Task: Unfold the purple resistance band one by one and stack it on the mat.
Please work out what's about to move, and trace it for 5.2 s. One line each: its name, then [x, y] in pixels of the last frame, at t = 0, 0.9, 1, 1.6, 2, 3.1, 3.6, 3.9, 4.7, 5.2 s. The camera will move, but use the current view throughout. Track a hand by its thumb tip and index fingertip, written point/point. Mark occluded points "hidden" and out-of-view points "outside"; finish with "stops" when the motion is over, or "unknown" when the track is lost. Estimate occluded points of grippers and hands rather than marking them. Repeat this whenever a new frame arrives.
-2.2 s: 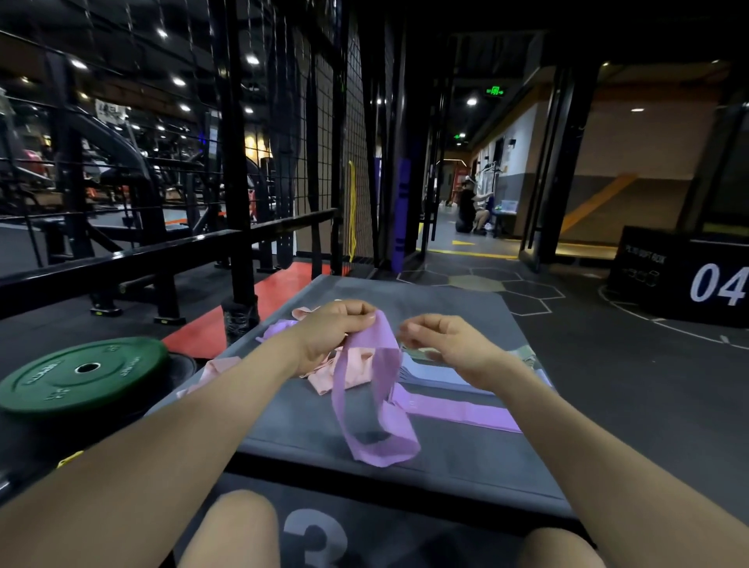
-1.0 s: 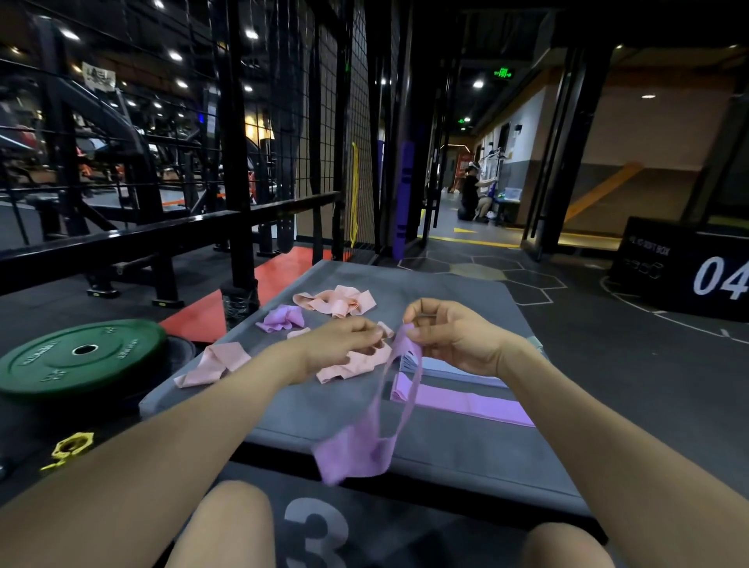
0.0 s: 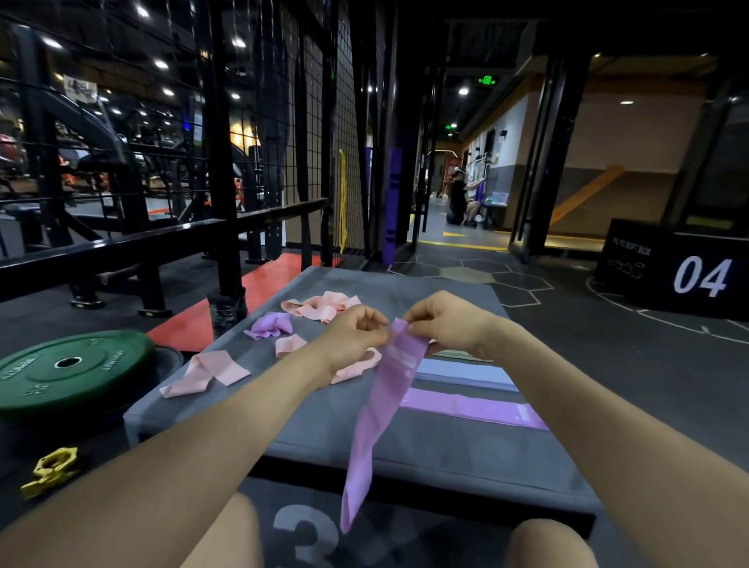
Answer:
purple resistance band: [378, 410] [451, 384] [456, 381] [467, 391] [471, 394] [464, 390] [456, 389] [464, 398] stops
purple resistance band: [269, 326] [269, 326] [269, 326] [269, 326] [269, 326] [269, 326] [269, 326] [269, 326] [279, 324] [283, 315]
left hand: [392, 333]/[391, 323] [390, 405]/[381, 403] [380, 392]/[379, 392] [383, 371]/[380, 368] [385, 387]/[384, 384] [398, 412]/[396, 373] [395, 409]/[394, 378] [389, 387]/[387, 362] [274, 333]/[273, 312] [272, 315]/[268, 319]
right hand: [412, 330]/[407, 340] [540, 348]/[532, 351] [544, 360]/[538, 363] [543, 395]/[543, 396] [554, 404]/[550, 407] [456, 425]/[456, 389] [456, 417]/[455, 390] [431, 393]/[432, 370] [302, 327]/[304, 316] [304, 319]/[303, 313]

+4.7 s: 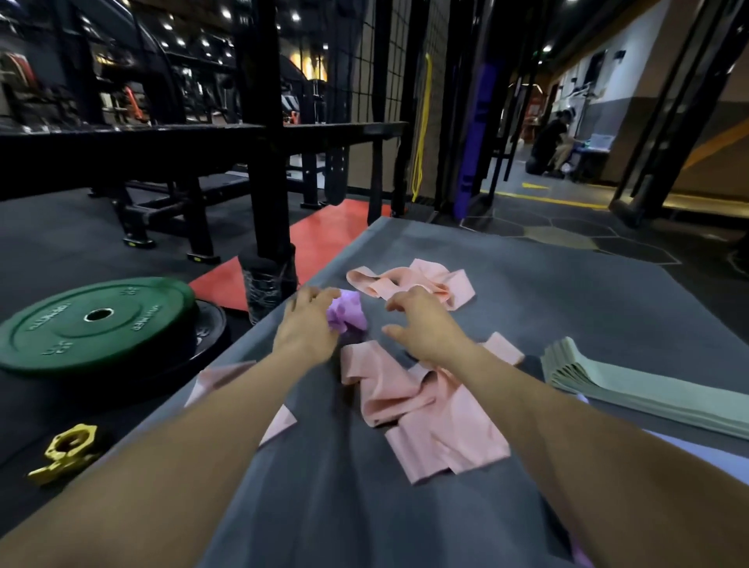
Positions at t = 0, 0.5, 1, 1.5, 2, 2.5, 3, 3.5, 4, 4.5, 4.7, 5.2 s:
purple resistance band: [345, 310] [354, 301] [473, 323] [521, 528] outside outside outside outside hidden hidden hidden hidden
left hand: [337, 327]/[336, 291] [337, 302]/[330, 312] [454, 304]/[446, 312] [436, 469]/[455, 492] [409, 458]/[433, 472] [382, 468]/[397, 479] [385, 479]/[395, 485] outside/[666, 548] unknown
right hand: [386, 325]/[387, 304] [391, 315]/[389, 301] [498, 324]/[501, 336] [620, 513]/[597, 508] [721, 546]/[711, 552] outside outside [690, 549]/outside unknown

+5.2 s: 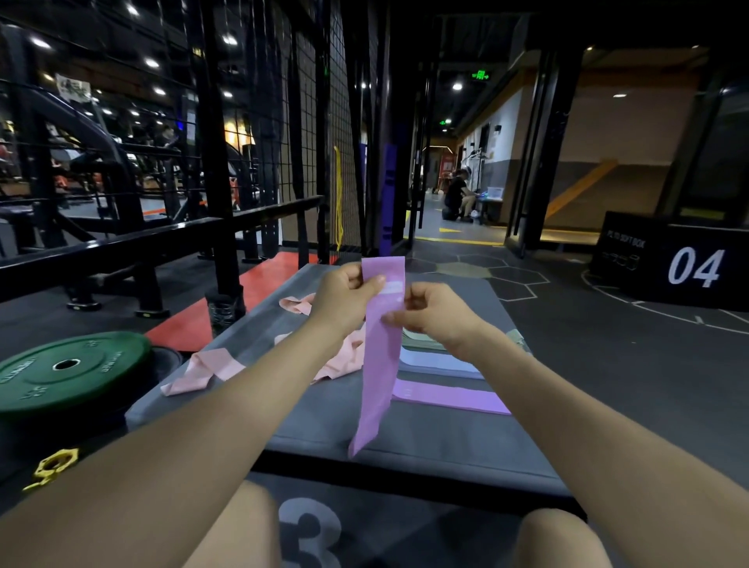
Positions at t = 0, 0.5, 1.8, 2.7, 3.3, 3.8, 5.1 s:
purple resistance band: [380, 354] [378, 342] [465, 365] [462, 398] [458, 399] [447, 398] [476, 402]
left hand: [380, 279]/[384, 271] [383, 270]/[387, 264] [417, 374]/[408, 372] [387, 377]/[387, 373] [394, 373]/[385, 360] [398, 403]/[401, 375] [476, 411]/[475, 384]
right hand: [382, 321]/[389, 312] [381, 310]/[388, 303] [557, 348]/[557, 348] [557, 402]/[551, 402] [536, 390]/[541, 383] [491, 414]/[484, 387] [530, 417]/[523, 385]

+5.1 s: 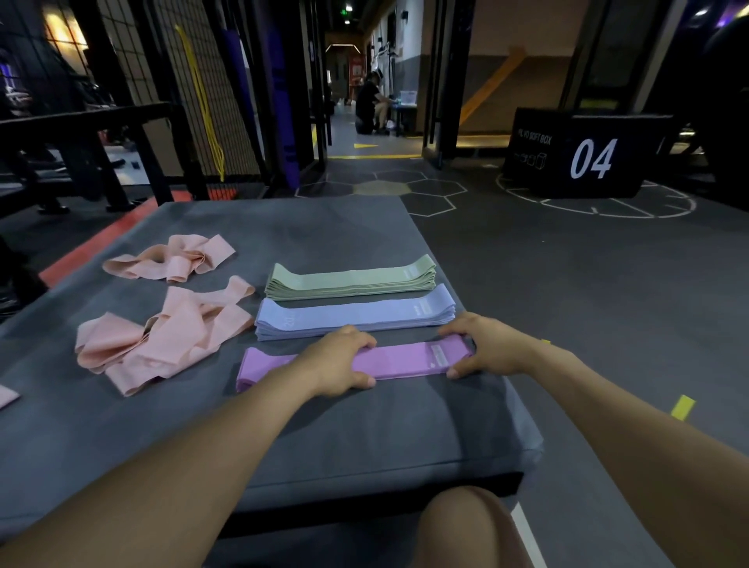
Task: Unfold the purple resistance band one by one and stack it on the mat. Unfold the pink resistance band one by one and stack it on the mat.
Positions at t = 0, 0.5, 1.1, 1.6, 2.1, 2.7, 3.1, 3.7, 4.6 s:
purple resistance band: [380, 362] [327, 366] stops
pink resistance band: [7, 396] [7, 396] [7, 396] [7, 396] [7, 396] outside [27, 409] [54, 387] [78, 409]
bunch of pink resistance bands: [164, 333] [164, 333] [157, 331] [171, 323] [169, 289] [172, 294] stops
left hand: [378, 378]/[377, 338] [247, 376]/[251, 340] [62, 404]/[68, 375] [27, 380]/[38, 357] [37, 364]/[48, 343] outside outside outside outside
right hand: [445, 372]/[435, 328] [294, 364]/[302, 324] [131, 390]/[141, 342] [156, 316]/[146, 314] [113, 316]/[113, 308] outside/[6, 371] [13, 409]/outside [22, 378]/[14, 377] [155, 371]/[131, 364]

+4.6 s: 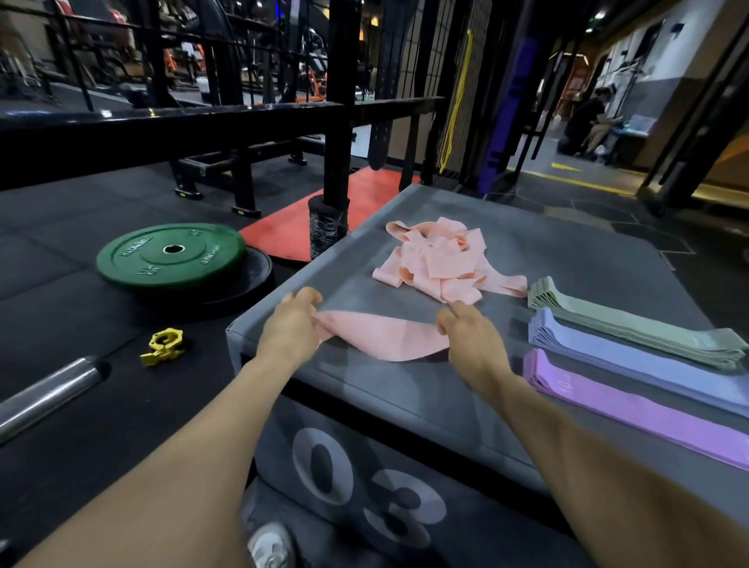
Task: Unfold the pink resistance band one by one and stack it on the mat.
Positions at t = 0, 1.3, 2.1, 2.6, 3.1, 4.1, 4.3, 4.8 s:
pink resistance band: [384, 335] [395, 336] [401, 336] stops
pink resistance band: hidden hidden hidden [456, 258] [462, 257] [499, 197] [502, 199] [496, 229]
left hand: [305, 321]/[315, 296] [311, 292]/[304, 289] [386, 318]/[390, 304] [434, 280]/[439, 270] [439, 266]/[442, 264] [458, 191]/[465, 193] [469, 165]/[479, 169] [485, 180]/[486, 186]
right hand: [464, 336]/[443, 321] [484, 345]/[485, 348] [492, 328]/[494, 319] [469, 292]/[474, 288] [467, 272]/[468, 269] [519, 174]/[524, 172] [497, 187]/[517, 174] [538, 196]/[553, 166]

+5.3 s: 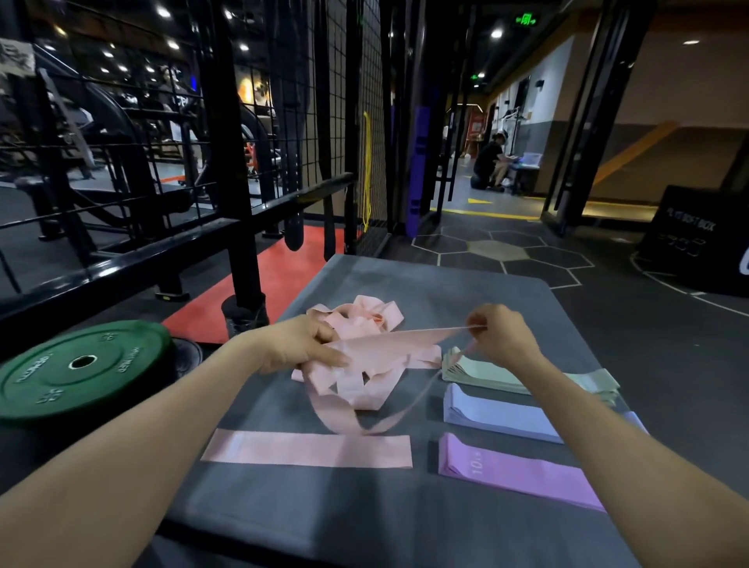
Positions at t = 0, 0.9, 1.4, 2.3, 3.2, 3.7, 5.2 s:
pink resistance band: [384, 361] [377, 343] [367, 377] [334, 419] [311, 445] [310, 449] [320, 449]
left hand: [349, 362]/[339, 368] [284, 319]/[293, 320] [277, 348]/[276, 354] [256, 399]/[258, 400] [220, 429]/[212, 428] [209, 426]/[210, 431] [264, 402]/[265, 392]
right hand: [478, 334]/[467, 331] [467, 343]/[460, 344] [452, 375]/[451, 376] [427, 411]/[423, 407] [415, 431]/[401, 424] [418, 438]/[420, 435] [397, 406]/[392, 402]

